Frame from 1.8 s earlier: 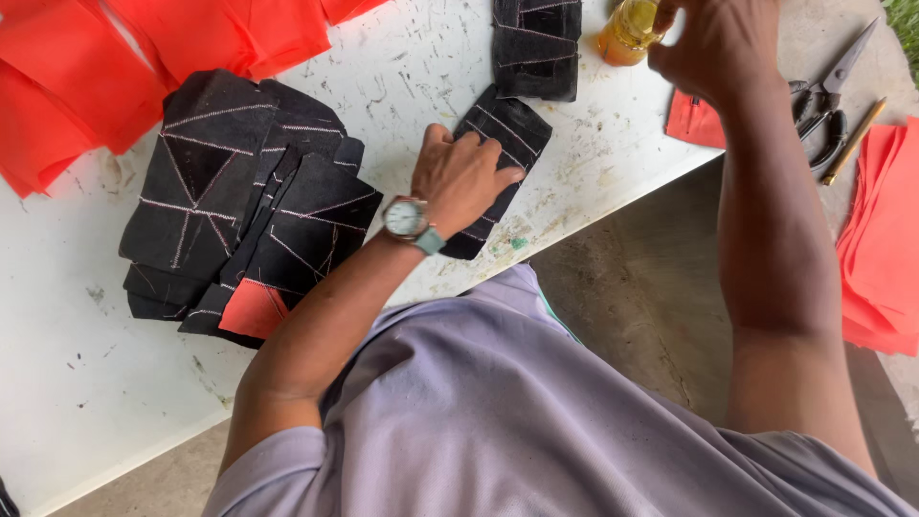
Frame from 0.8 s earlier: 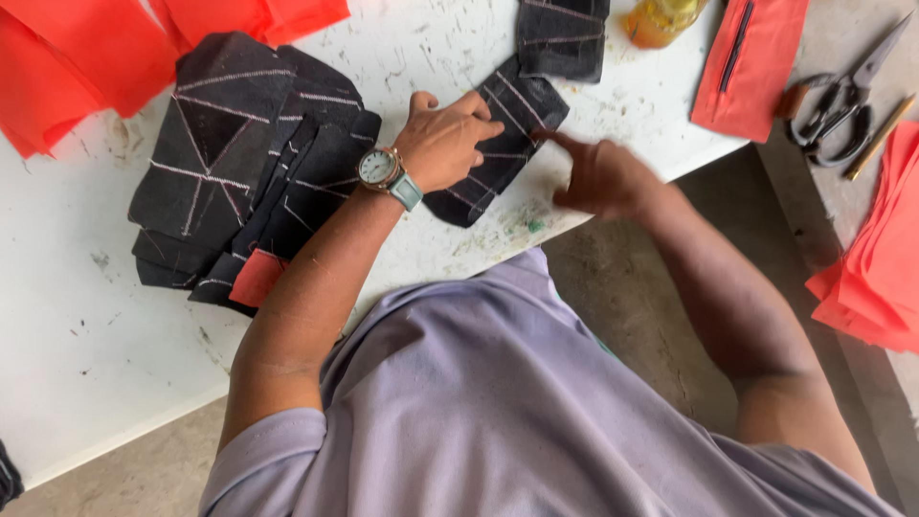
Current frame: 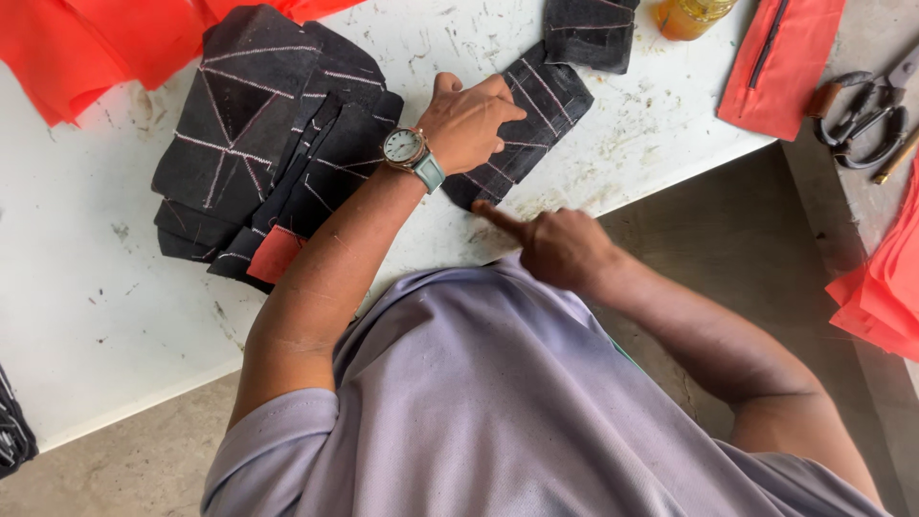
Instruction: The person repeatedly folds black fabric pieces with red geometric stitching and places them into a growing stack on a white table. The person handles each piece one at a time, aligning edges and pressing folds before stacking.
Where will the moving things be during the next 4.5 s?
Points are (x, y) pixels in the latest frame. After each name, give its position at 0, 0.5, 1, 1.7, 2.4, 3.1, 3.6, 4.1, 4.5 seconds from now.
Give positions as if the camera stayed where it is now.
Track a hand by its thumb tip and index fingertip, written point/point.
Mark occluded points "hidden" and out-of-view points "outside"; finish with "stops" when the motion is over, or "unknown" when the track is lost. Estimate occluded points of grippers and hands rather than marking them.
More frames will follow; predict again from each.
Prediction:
black stitched fabric piece: (517, 126) (485, 132) (487, 108) (483, 95) (481, 92) (507, 70) outside outside outside
black fabric piece with red corner: (322, 195) (322, 195) (322, 195) (322, 195) (322, 195) (322, 195) (322, 195) (322, 195) (276, 219)
left hand: (498, 146)/(519, 122) (510, 146)/(474, 131) (505, 134)/(471, 112) (502, 124)/(465, 105) (500, 119)/(466, 103) (462, 52)/outside outside outside (316, 227)/(263, 173)
right hand: (542, 230)/(489, 194) (719, 57)/(735, 22) (693, 57)/(715, 25) (553, 226)/(552, 140) (569, 194)/(532, 154) (562, 161)/(617, 63) (549, 164)/(584, 88) (536, 157)/(575, 85) (372, 183)/(361, 91)

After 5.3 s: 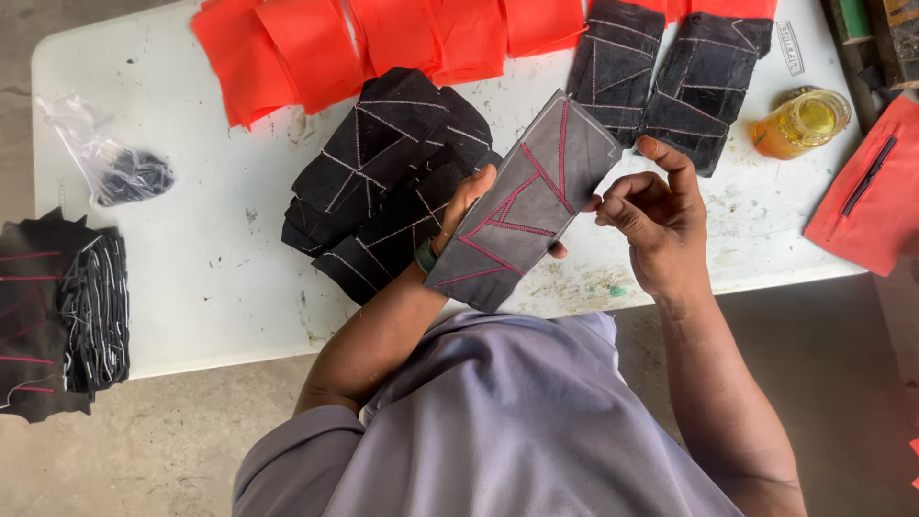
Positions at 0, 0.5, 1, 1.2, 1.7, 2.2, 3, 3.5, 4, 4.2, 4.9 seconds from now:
black fabric piece with red corner: (524, 201) (614, 233) (657, 238) (658, 232) (659, 230) (664, 225) (656, 227) (655, 231) (634, 229) (638, 222) (633, 215)
left hand: (483, 164)/(557, 181) (634, 253)/(650, 185) (645, 255)/(670, 216) (645, 249)/(673, 209) (631, 245)/(674, 211) (637, 236)/(680, 204) (629, 239)/(670, 208) (631, 245)/(670, 210) (607, 263)/(624, 216) (614, 260)/(621, 214) (638, 91)/(646, 47)
right hand: (614, 201)/(645, 143) (838, 185)/(907, 125) (800, 174)/(827, 126) (863, 169)/(889, 122) (736, 302)/(748, 217) (645, 355)/(633, 276) (681, 323)/(667, 249) (658, 335)/(635, 289) (841, 168)/(867, 113) (824, 167)/(851, 119) (847, 91)/outside

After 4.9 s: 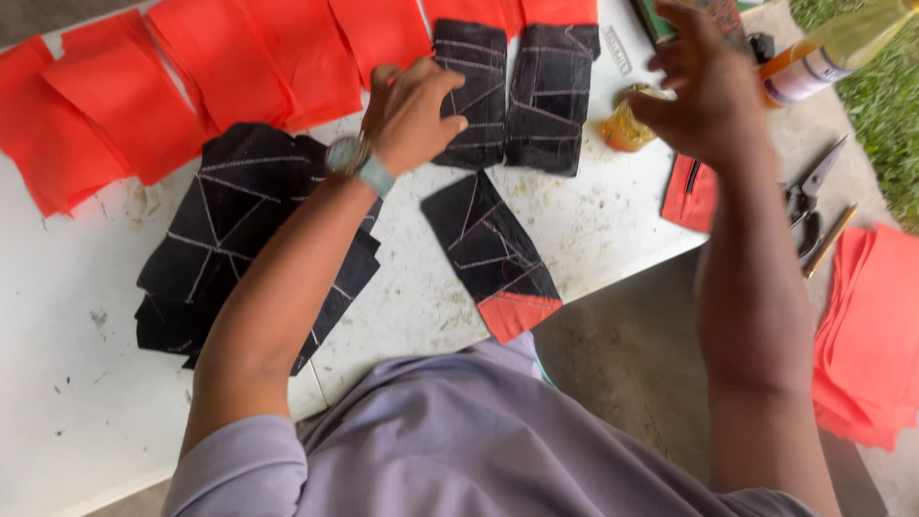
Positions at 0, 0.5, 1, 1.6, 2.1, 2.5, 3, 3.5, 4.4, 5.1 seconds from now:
black stitched fabric piece: (470, 95) (481, 86) (476, 75) (480, 5) (512, 69) stops
black stitched fabric piece: (550, 99) (562, 94) (553, 82) (562, 17) (583, 64) stops
black fabric piece with red corner: (490, 254) (490, 254) (490, 254) (490, 254) (501, 225) (509, 184) (510, 185) (510, 190) (506, 201) (531, 192)
left hand: (464, 122)/(460, 80) (464, 72)/(473, 7) (467, 29)/outside outside (516, 206)/(521, 186) (509, 217)/(526, 185) (510, 219)/(526, 188) (509, 222)/(525, 192) (522, 239)/(515, 195) (513, 220)/(530, 189)
right hand: (632, 103)/(662, 14) (579, 55)/outside (565, 36)/outside outside (636, 4)/outside (612, 289)/(593, 209) (570, 315)/(553, 244) (581, 312)/(549, 240) (646, 182)/(666, 143) (681, 167)/(677, 133)

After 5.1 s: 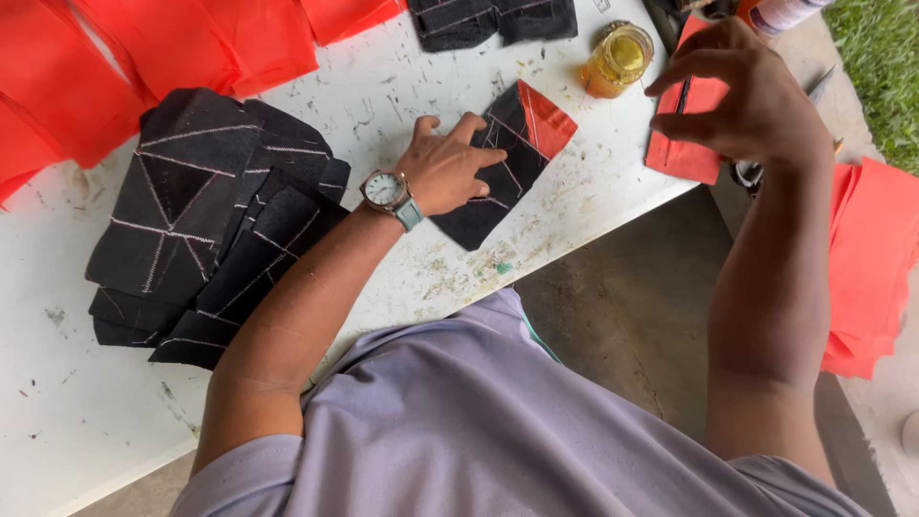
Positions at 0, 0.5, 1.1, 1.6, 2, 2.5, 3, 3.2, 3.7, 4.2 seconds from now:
black fabric piece with red corner: (501, 164) (502, 164) (499, 167) (497, 163) (503, 160) (501, 155) (501, 159) (503, 164) (475, 160) (472, 148)
left hand: (482, 196)/(499, 160) (481, 202)/(504, 158) (481, 204)/(501, 162) (477, 204)/(498, 161) (478, 199)/(499, 159) (480, 202)/(500, 157) (479, 200)/(499, 158) (482, 204)/(501, 159) (491, 193)/(474, 164) (487, 182)/(472, 145)
right hand: (664, 133)/(661, 93) (565, 255)/(539, 163) (642, 92)/(646, 61) (582, 202)/(570, 117) (516, 325)/(487, 227) (553, 217)/(545, 137) (552, 255)/(533, 180) (552, 256)/(527, 218) (603, 109)/(615, 56) (608, 249)/(580, 147)

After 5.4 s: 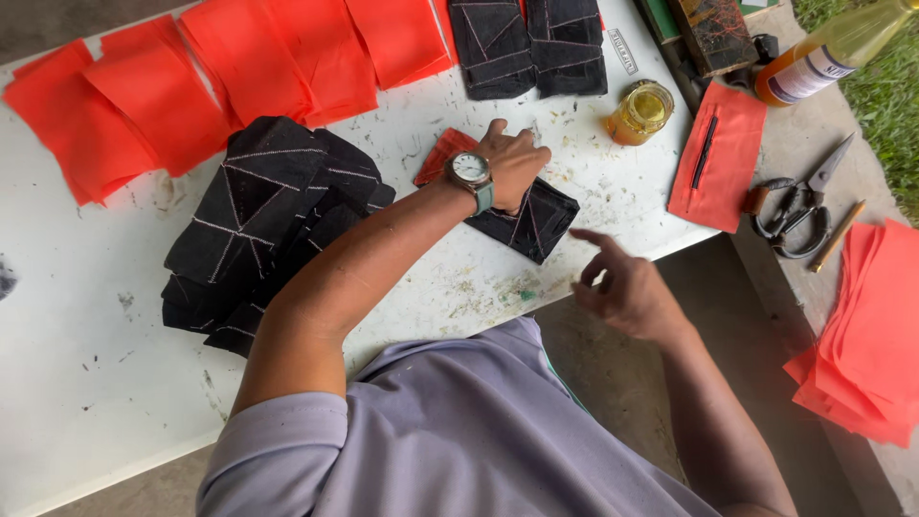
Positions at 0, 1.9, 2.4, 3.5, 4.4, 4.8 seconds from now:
black fabric piece with red corner: (500, 197) (408, 56) stops
black fabric piece with red stitching: (299, 266) (299, 266) (296, 273) (409, 276) (568, 171) (564, 170)
right hand: (577, 290)/(570, 234) (640, 178)/(665, 158) (638, 141)/(641, 105) unknown

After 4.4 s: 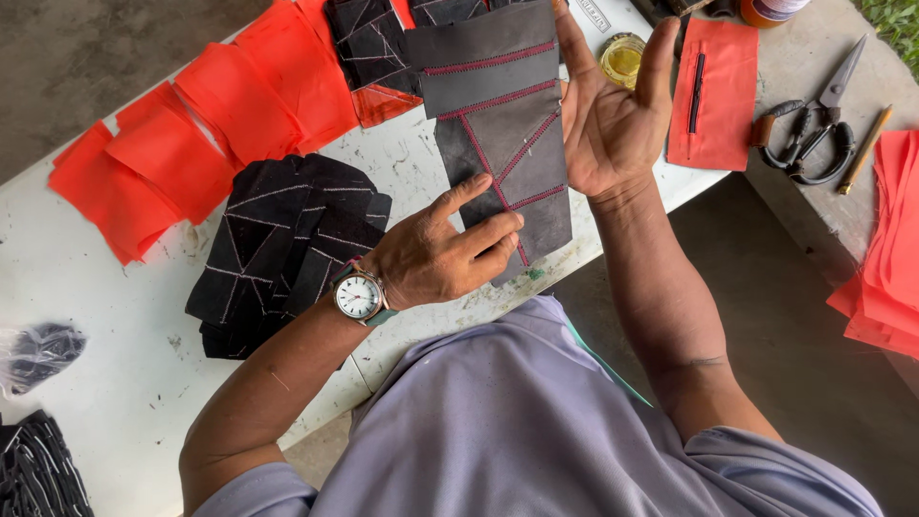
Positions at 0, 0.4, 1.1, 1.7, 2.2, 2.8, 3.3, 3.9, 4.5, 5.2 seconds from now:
black fabric piece with red stitching: (495, 141) (490, 141) (483, 158) (485, 170) (490, 185) (526, 147) (526, 173) (524, 181) stops
left hand: (506, 250)/(505, 243) (496, 248)/(501, 237) (485, 258)/(488, 247) (490, 262)/(484, 258) (405, 171)/(390, 139) (481, 153)/(476, 138) (508, 218)/(514, 163) (494, 229)/(513, 177) stops
right hand: (688, 28)/(552, 13) (639, 57)/(548, 7) (521, 94)/(523, 12) (509, 99)/(508, 29) (500, 124)/(497, 53) (574, 125)/(606, 27) (625, 209)/(601, 145) (583, 249)/(554, 180) (605, 190)/(587, 138) (570, 263)/(540, 195)

